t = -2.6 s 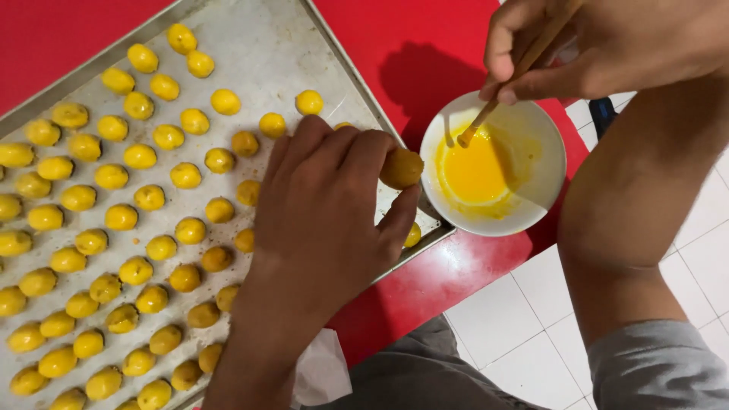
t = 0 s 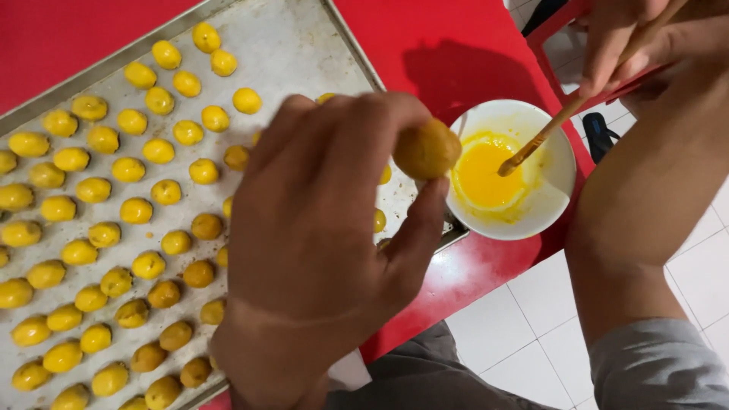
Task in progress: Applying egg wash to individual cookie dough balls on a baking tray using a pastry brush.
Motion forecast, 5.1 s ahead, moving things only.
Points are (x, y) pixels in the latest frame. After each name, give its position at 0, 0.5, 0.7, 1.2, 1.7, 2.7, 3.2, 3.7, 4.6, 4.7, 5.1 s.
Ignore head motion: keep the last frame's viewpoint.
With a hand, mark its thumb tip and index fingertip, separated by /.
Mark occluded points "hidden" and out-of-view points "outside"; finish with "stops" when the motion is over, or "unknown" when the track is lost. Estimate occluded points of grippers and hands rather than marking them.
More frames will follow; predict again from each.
wooden pastry brush: hidden hidden hidden (591, 55) (560, 49) (571, 51) (581, 56) (574, 53) (543, 96) (539, 102) (523, 123)
yellow cookie dough ball: (427, 149) (382, 136) (386, 140) (407, 154) (404, 150) (409, 148) (409, 142) (420, 147) (284, 199) (249, 232) (117, 300)
left hand: (432, 167)/(419, 134) (393, 161)/(377, 127) (394, 166)/(382, 131) (413, 190)/(402, 139) (415, 180)/(394, 137) (419, 176)/(401, 132) (417, 169)/(395, 121) (427, 176)/(411, 131) (310, 235)/(267, 167) (271, 270)/(231, 194) (152, 347)/(99, 253)

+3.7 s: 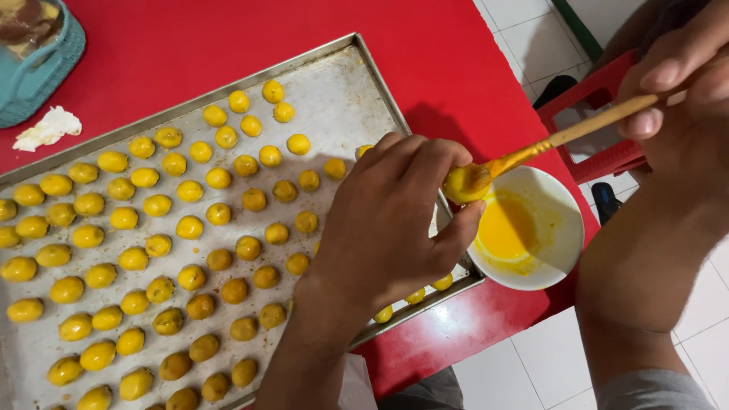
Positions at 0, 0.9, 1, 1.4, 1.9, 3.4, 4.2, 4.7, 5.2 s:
wooden pastry brush: (587, 126) (561, 157) (558, 160) (545, 175) (541, 151) (535, 198) (546, 176) (525, 199) (543, 206)
yellow cookie dough ball: (465, 183) (385, 202) (365, 219) (294, 246) (297, 243) (277, 219) (310, 242) (305, 239) (278, 222)
left hand: (467, 206)/(460, 170) (398, 229)/(377, 179) (377, 246)/(357, 193) (311, 279)/(290, 216) (310, 266)/(276, 209) (291, 243)/(241, 204) (314, 259)/(271, 195) (324, 257)/(223, 169) (294, 237)/(197, 167)

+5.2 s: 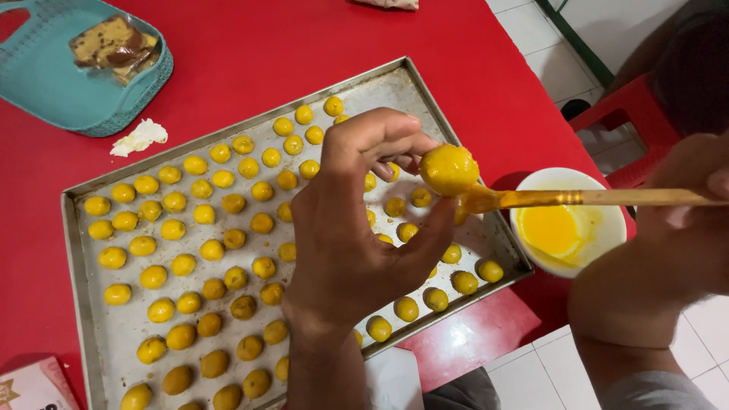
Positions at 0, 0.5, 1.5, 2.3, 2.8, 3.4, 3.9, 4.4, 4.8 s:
wooden pastry brush: (598, 197) (596, 190) hidden (597, 178) (598, 177) (592, 185) (567, 201) (586, 178) (585, 174)
yellow cookie dough ball: (449, 170) (471, 179) (448, 168) (455, 173) (459, 183) (465, 181) (462, 175) (450, 180) (447, 178)
left hand: (448, 188)/(405, 126) (465, 201)/(451, 136) (447, 191)/(428, 140) (453, 188)/(445, 149) (460, 195)/(457, 159) (458, 190)/(466, 161) (454, 195)/(468, 155) (450, 190)/(458, 160) (445, 189)/(450, 156)
right hand: (711, 179)/(712, 199) (704, 182)/(693, 195) unknown

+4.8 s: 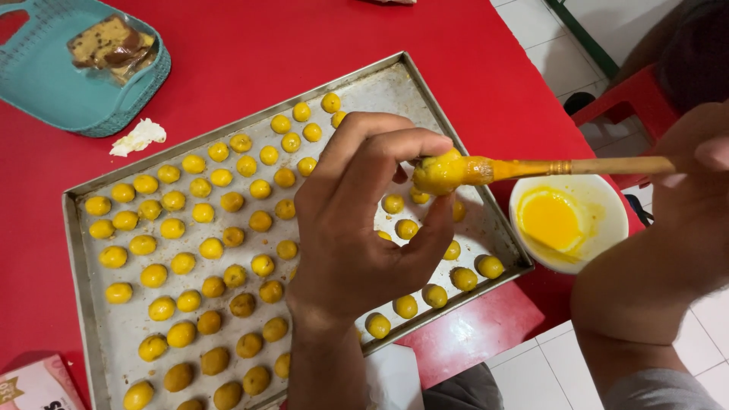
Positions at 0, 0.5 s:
wooden pastry brush: (587, 166) (592, 181)
right hand: outside/(700, 163) outside/(709, 204)

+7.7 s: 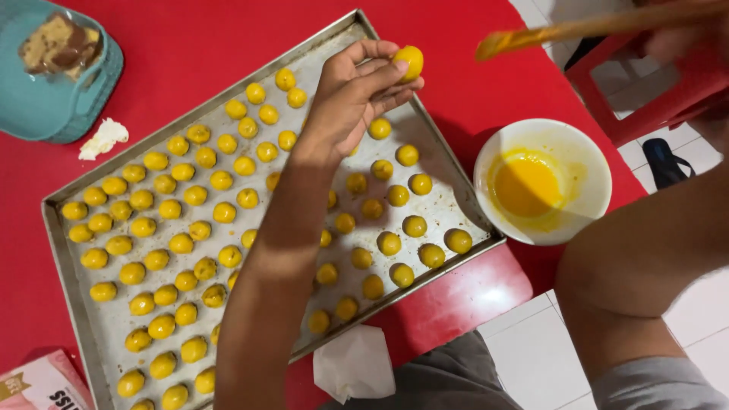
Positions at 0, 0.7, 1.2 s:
wooden pastry brush: hidden (595, 18) (582, 29)
left hand: (406, 69)/(399, 55) (410, 74)/(405, 46) (414, 82)/(408, 39)

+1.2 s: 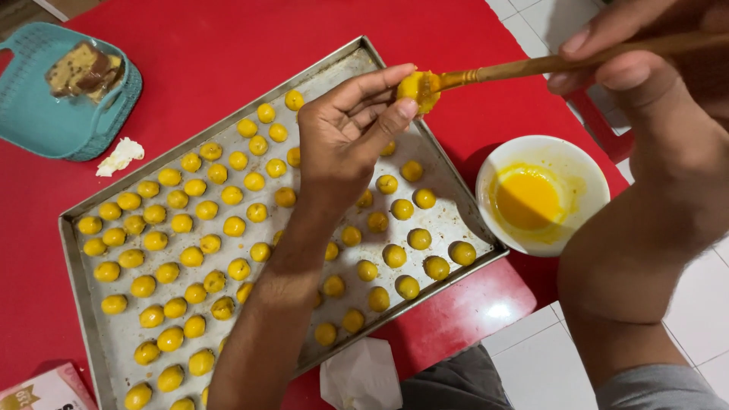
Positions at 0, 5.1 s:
left hand: (415, 107)/(408, 68) (351, 407)/(343, 388)

